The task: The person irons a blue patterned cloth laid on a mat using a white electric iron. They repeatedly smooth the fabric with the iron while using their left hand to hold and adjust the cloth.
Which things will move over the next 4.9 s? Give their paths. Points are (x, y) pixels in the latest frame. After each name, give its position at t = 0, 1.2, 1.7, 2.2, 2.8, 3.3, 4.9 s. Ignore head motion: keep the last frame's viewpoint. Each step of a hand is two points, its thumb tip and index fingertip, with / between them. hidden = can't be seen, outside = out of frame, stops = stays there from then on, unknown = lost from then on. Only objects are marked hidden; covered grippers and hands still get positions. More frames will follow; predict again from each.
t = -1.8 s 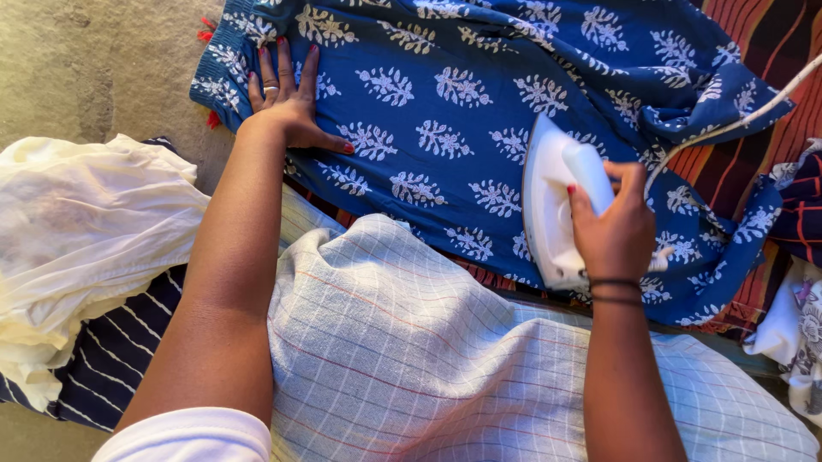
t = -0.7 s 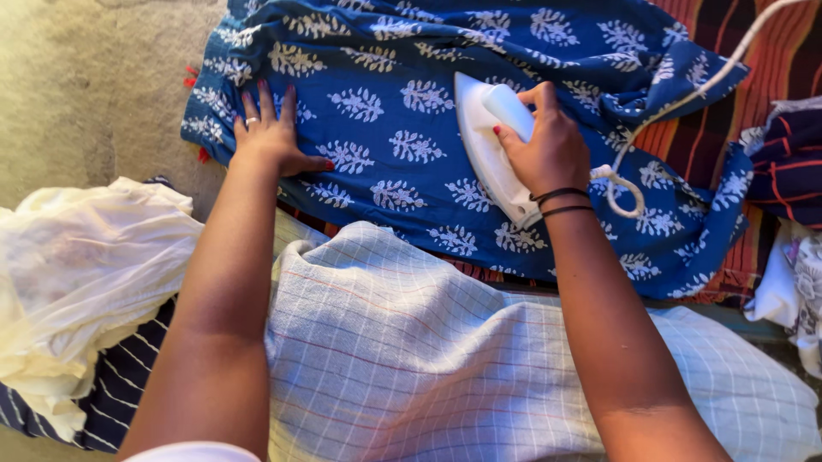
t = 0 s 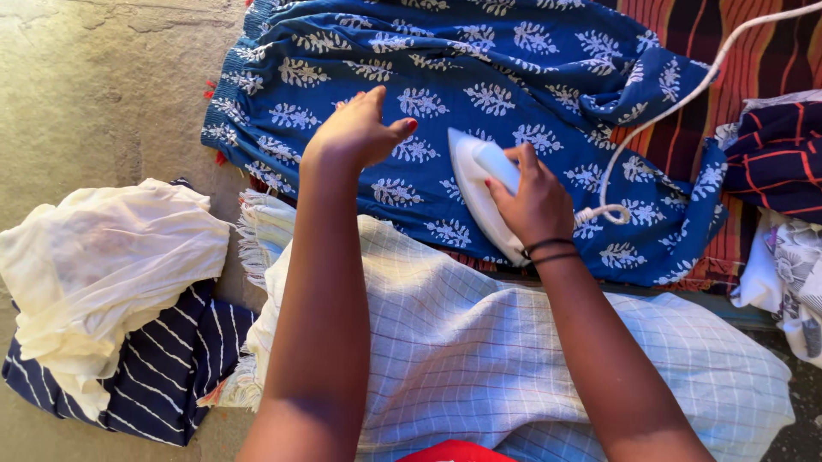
white electric iron: (488, 190) (474, 187) (471, 184) (495, 213) (514, 201) (563, 217) (702, 147)
blue cloth with white leaf pattern: (439, 141) (439, 141) (439, 141) (439, 141) (439, 141) (439, 141) (426, 126)
left hand: (416, 123)/(378, 84) (399, 181)/(341, 117) (397, 167)/(341, 119) (397, 165)/(341, 116) (398, 166)/(341, 117) (308, 102)/(270, 79) (516, 146)/(509, 136)
right hand: (488, 180)/(510, 158) (471, 178)/(492, 155) (469, 174)/(490, 151) (495, 209)/(520, 185) (516, 193)/(542, 172) (565, 217)/(583, 181) (720, 170)/(768, 134)

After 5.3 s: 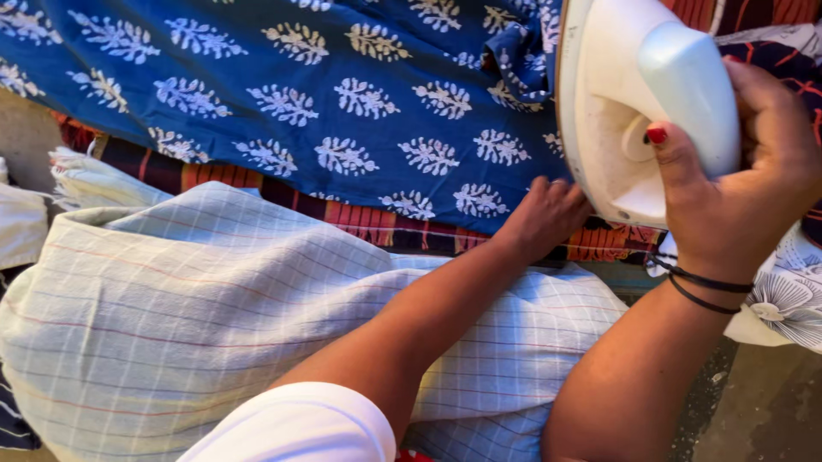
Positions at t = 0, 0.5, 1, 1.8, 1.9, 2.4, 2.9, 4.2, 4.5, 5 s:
white electric iron: (642, 109) (649, 104) (645, 108) (600, 116) (573, 119) (422, 184) (245, 136) (311, 167) (323, 146) (365, 154)
blue cloth with white leaf pattern: (315, 83) (316, 98) (312, 97) (312, 97) (293, 66) stops
left hand: (569, 219)/(579, 209) (584, 216)/(592, 210) (568, 211)/(573, 198) (519, 265)/(537, 263) (426, 242)/(441, 230) (225, 68)/(206, 36) (204, 22)/outside outside outside (210, 2)/outside
right hand: (661, 146)/(722, 97) (665, 146)/(730, 87) (654, 144)/(716, 90) (610, 147)/(664, 98) (582, 150)/(627, 102) (427, 200)/(430, 150) (237, 148)/(226, 93) (312, 179)/(317, 123) (320, 139)/(331, 87) (360, 139)/(379, 92)

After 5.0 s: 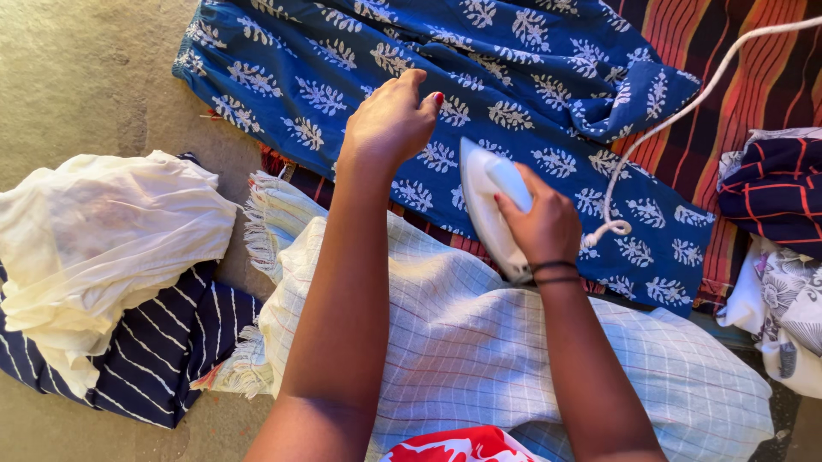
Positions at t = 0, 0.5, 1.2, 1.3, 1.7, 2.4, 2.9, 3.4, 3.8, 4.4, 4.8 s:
white electric iron: (496, 205) (513, 200) (534, 180) (536, 183) (549, 188) (549, 198) (520, 183) (502, 180) (491, 191) (477, 179) (509, 198)
right hand: (496, 194)/(514, 163) (511, 188)/(533, 159) (536, 166)/(558, 142) (538, 170)/(560, 146) (552, 172)/(575, 149) (547, 187)/(570, 163) (519, 172)/(538, 145) (502, 167)/(521, 141) (490, 177)/(504, 151) (476, 164)/(493, 135) (506, 188)/(529, 159)

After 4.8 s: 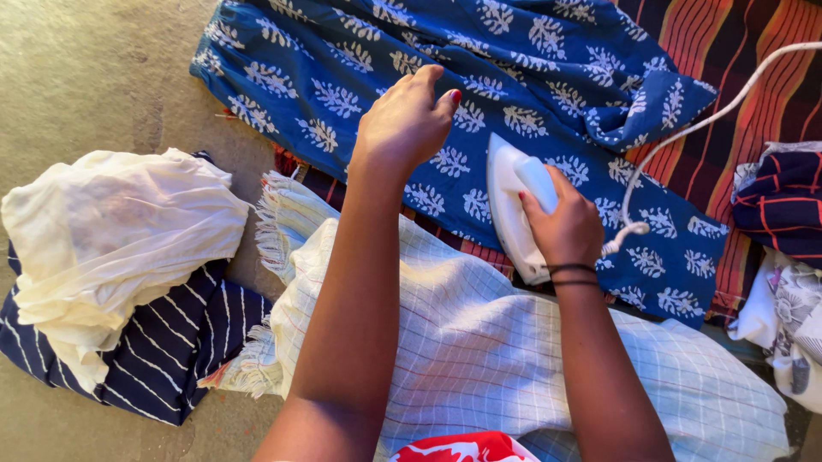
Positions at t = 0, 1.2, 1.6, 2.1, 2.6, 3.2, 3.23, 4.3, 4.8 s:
white electric iron: (521, 203) (476, 220) (446, 207) (422, 185) (434, 206) (445, 214) (442, 210) (484, 220) (515, 224)
left hand: (451, 94)/(431, 68) (318, 165)/(317, 145) (296, 149)/(299, 147) (360, 165)/(346, 107) (353, 184)/(337, 101) stops
right hand: (519, 192)/(543, 164) (473, 219)/(479, 181) (448, 212)/(454, 173) (422, 191)/(429, 150) (432, 213)/(441, 173) (442, 218)/(453, 181) (441, 214)/(453, 178) (477, 218)/(494, 188) (511, 211)/(532, 184)

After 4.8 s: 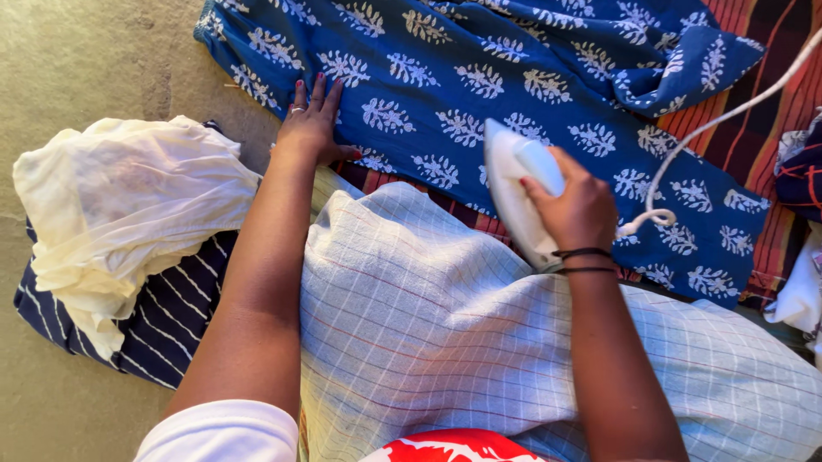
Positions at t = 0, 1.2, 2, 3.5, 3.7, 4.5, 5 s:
white electric iron: (525, 190) (587, 208) (628, 208) (643, 194) (645, 203) (645, 215) (657, 198)
left hand: (356, 160)/(335, 79) (491, 97)/(462, 54) (515, 189)/(496, 154) (527, 173)/(507, 140) stops
right hand: (521, 177)/(542, 147) (600, 204)/(629, 164) (644, 188)/(677, 150) (666, 171)/(700, 138) (665, 184)/(699, 148) (669, 198)/(702, 166) (680, 178)/(715, 146)

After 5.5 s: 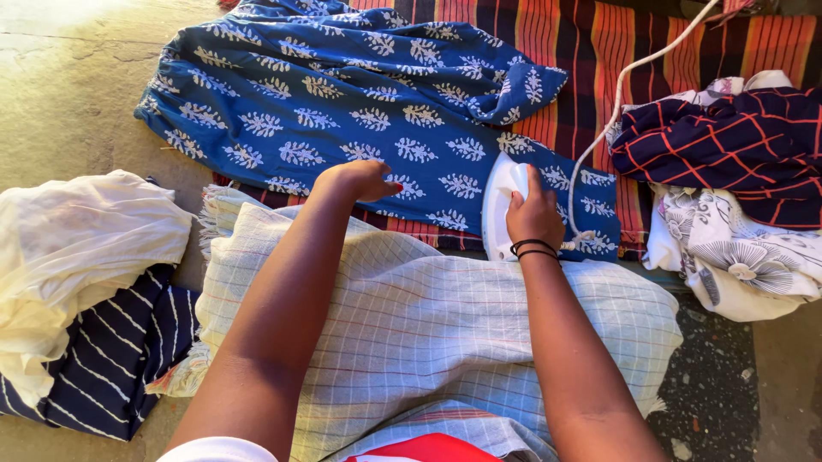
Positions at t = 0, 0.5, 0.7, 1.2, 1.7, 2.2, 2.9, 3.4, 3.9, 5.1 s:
white electric iron: (507, 205) (509, 193) (513, 184) (522, 202) (518, 203) (528, 188) (558, 197) (504, 225) (521, 227) (491, 217)
left hand: (401, 190)/(387, 171) (400, 183)/(385, 165) (399, 180)/(384, 162) (396, 182)/(380, 162) (397, 183)/(381, 163) (396, 183)/(381, 164) (418, 237)/(412, 215) (400, 232)/(390, 211) (402, 228)/(392, 218) (406, 225)/(394, 206)
right hand: (516, 194)/(531, 167) (520, 173)/(538, 147) (523, 166)/(540, 140) (530, 184)/(548, 157) (531, 188)/(549, 163) (537, 171)/(556, 144) (568, 209)/(574, 175) (519, 233)/(502, 203) (532, 232)/(520, 203) (499, 227)/(481, 197)

